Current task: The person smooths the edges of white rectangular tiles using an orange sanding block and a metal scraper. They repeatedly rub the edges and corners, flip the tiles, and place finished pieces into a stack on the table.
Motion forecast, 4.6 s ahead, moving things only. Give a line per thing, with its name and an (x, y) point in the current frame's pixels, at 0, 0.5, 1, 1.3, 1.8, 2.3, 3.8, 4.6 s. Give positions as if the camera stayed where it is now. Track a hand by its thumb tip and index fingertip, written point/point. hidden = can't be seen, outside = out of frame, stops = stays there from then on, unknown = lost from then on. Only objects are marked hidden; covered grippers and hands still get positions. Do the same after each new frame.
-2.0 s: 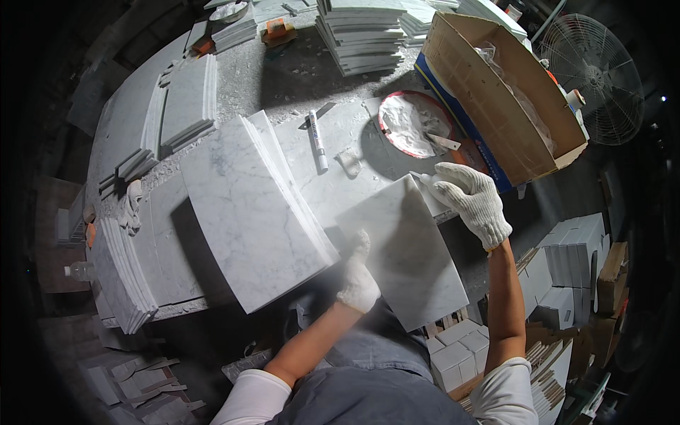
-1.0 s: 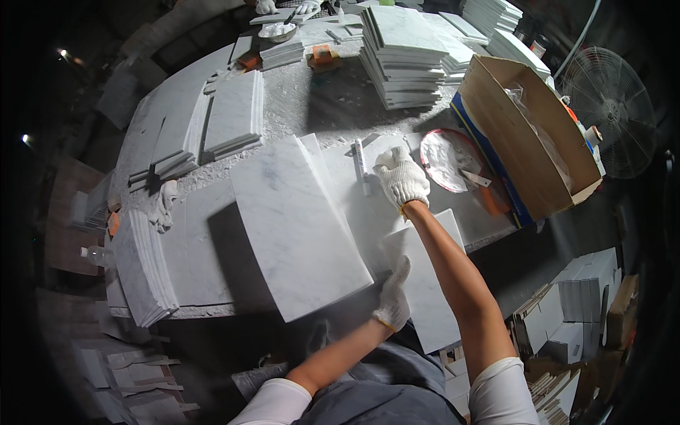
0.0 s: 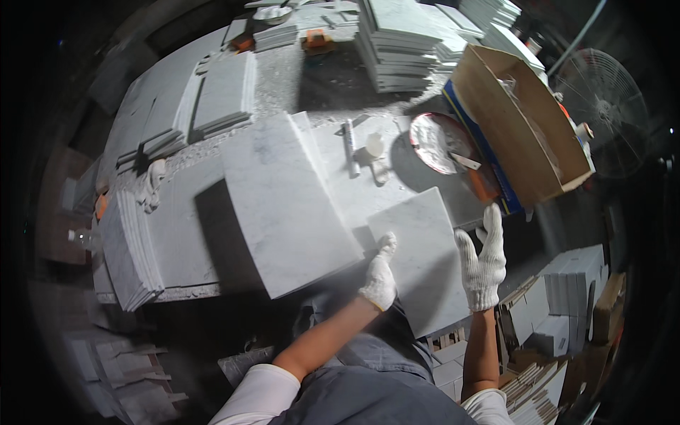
white rectangular marble tile: (423, 258) (416, 244) (396, 225) (307, 242) (293, 226) (295, 226) stops
left hand: (388, 234)/(402, 236) (394, 213)/(401, 214) (426, 215)/(411, 207) (315, 198)/(303, 203) (302, 175)/(266, 186) (312, 162)/(300, 139) (418, 348)/(437, 321) (382, 360)/(371, 347)
right hand: (459, 235)/(496, 206) (459, 259)/(450, 263) (413, 253)/(395, 255) (347, 280)/(343, 282) (307, 274)/(317, 272) (321, 281)/(326, 275) (425, 292)/(396, 277) (437, 195)/(451, 174)

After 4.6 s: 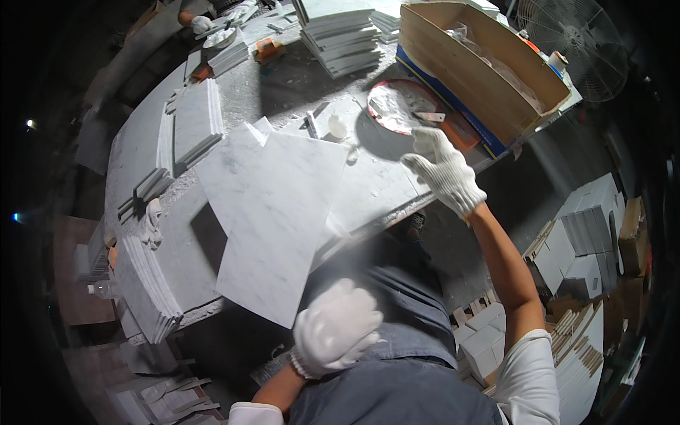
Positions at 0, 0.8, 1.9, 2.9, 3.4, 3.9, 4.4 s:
left hand: (381, 336)/(368, 324) (284, 304)/(269, 272) (316, 269)/(298, 228) (315, 275)/(301, 230) stops
right hand: (406, 157)/(418, 133) (410, 104)/(404, 94) (368, 157)/(363, 153) (367, 167)/(352, 158) (369, 172)/(353, 158) (367, 178)/(360, 163) (367, 180)/(362, 165)

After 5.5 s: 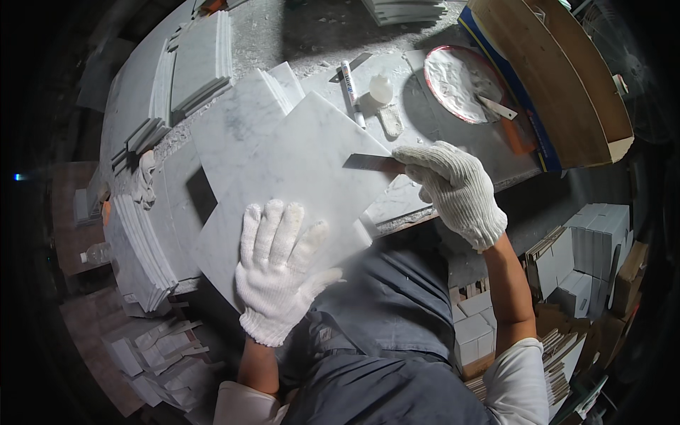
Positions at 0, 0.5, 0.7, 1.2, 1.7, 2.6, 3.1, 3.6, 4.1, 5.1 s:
flat metal scraper blade: (375, 163) (409, 204) (468, 203) (479, 225) (431, 160) (395, 153) (395, 153) (395, 149) (392, 154) (348, 122)
left hand: (336, 273)/(322, 222) (340, 270)/(314, 220) (350, 273)/(332, 210) (409, 322)/(407, 289) (316, 277)/(320, 230) (313, 285)/(325, 241) (313, 284)/(327, 243) (311, 286)/(327, 244) (312, 285)/(326, 243) (311, 281)/(319, 242)
right hand: (414, 165)/(395, 145) (442, 211)/(434, 190) (470, 231)/(464, 197) (467, 242)/(460, 237) (441, 194)/(441, 171) (417, 185)/(410, 157) (419, 184)/(409, 157) (419, 182)/(410, 155) (422, 184)/(407, 158) (374, 144)/(355, 122)

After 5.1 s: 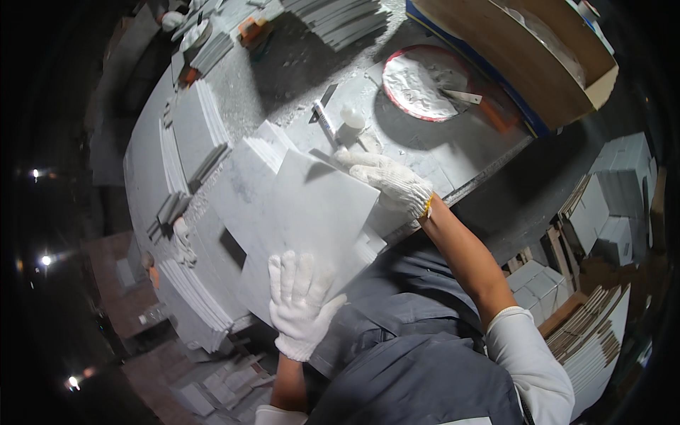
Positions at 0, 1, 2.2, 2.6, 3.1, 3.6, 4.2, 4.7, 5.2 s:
white rectangular marble tile: (308, 236) (308, 236) (308, 236) (308, 236) (308, 236) (310, 242) (317, 254) (326, 252) (320, 257)
flat metal scraper blade: (329, 160) (329, 167) (367, 190) (368, 185) (384, 204) (400, 223) (330, 187) (369, 146) (372, 149)
left hand: (339, 298)/(332, 267) (342, 298)/(334, 270) (340, 301)/(335, 272) (344, 298)/(336, 270) (341, 296)/(335, 270) (294, 275)/(265, 254) (307, 300)/(271, 277) (316, 305)/(285, 283) (321, 165)/(300, 143)
right hand: (354, 175)/(338, 156) (351, 175)/(334, 165) (375, 192)/(359, 184) (376, 190)/(361, 182) (394, 189)/(381, 175) (400, 236)/(392, 231) (346, 197)/(343, 204) (377, 166)/(373, 162) (370, 181)/(360, 174)

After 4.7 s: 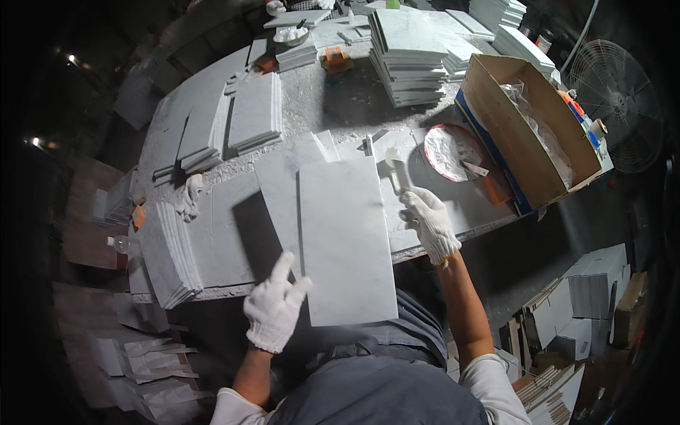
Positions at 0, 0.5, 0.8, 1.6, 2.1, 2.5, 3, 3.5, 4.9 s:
flat metal scraper blade: (403, 177) (408, 179) (408, 180) (381, 169) (377, 169) (375, 169) (427, 163) (477, 160) (454, 159)
left hand: (312, 286)/(291, 258) (360, 179)/(351, 157) (363, 169)/(353, 165) (356, 167)/(345, 167) (356, 167)/(348, 166) (359, 159)/(341, 160) (359, 163)/(345, 165) (352, 167)/(348, 170) (354, 161)/(343, 163)
right hand: (405, 193)/(399, 192) (398, 199)/(390, 194) (403, 195)/(398, 199) (381, 186)/(385, 162) (376, 187)/(380, 160) (376, 184)/(380, 162) (372, 178)/(371, 167) (465, 175)/(458, 173) (499, 174)/(510, 161)

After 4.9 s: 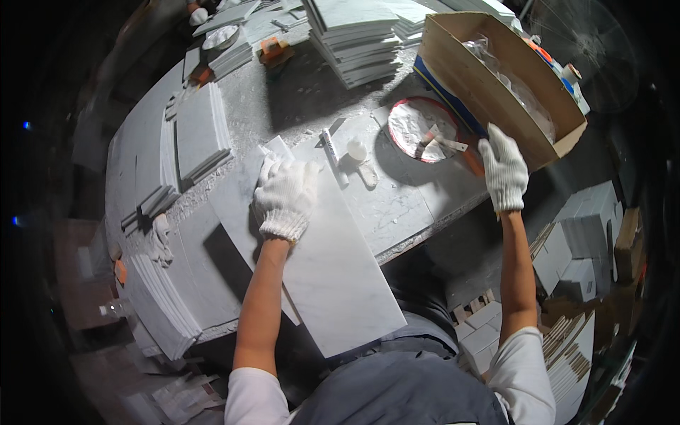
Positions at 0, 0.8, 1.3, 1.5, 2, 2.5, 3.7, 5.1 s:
orange sanding block: (474, 160) (470, 157) (476, 170) (434, 223) (380, 223) (372, 191) (370, 191) (400, 317)
left hand: (314, 166)/(302, 169) (324, 173)/(313, 176) (326, 179)/(314, 175) (331, 179)/(319, 178) (336, 183)/(320, 189) (338, 183)/(321, 186) (335, 180)/(324, 191) (317, 171)/(308, 168)
right hand: (479, 145)/(488, 128) (463, 172)/(482, 149) (467, 181)/(484, 162) (441, 217)/(437, 199) (376, 205)/(376, 191) (375, 207)/(376, 181) (374, 213)/(374, 182) (410, 338)/(385, 303)

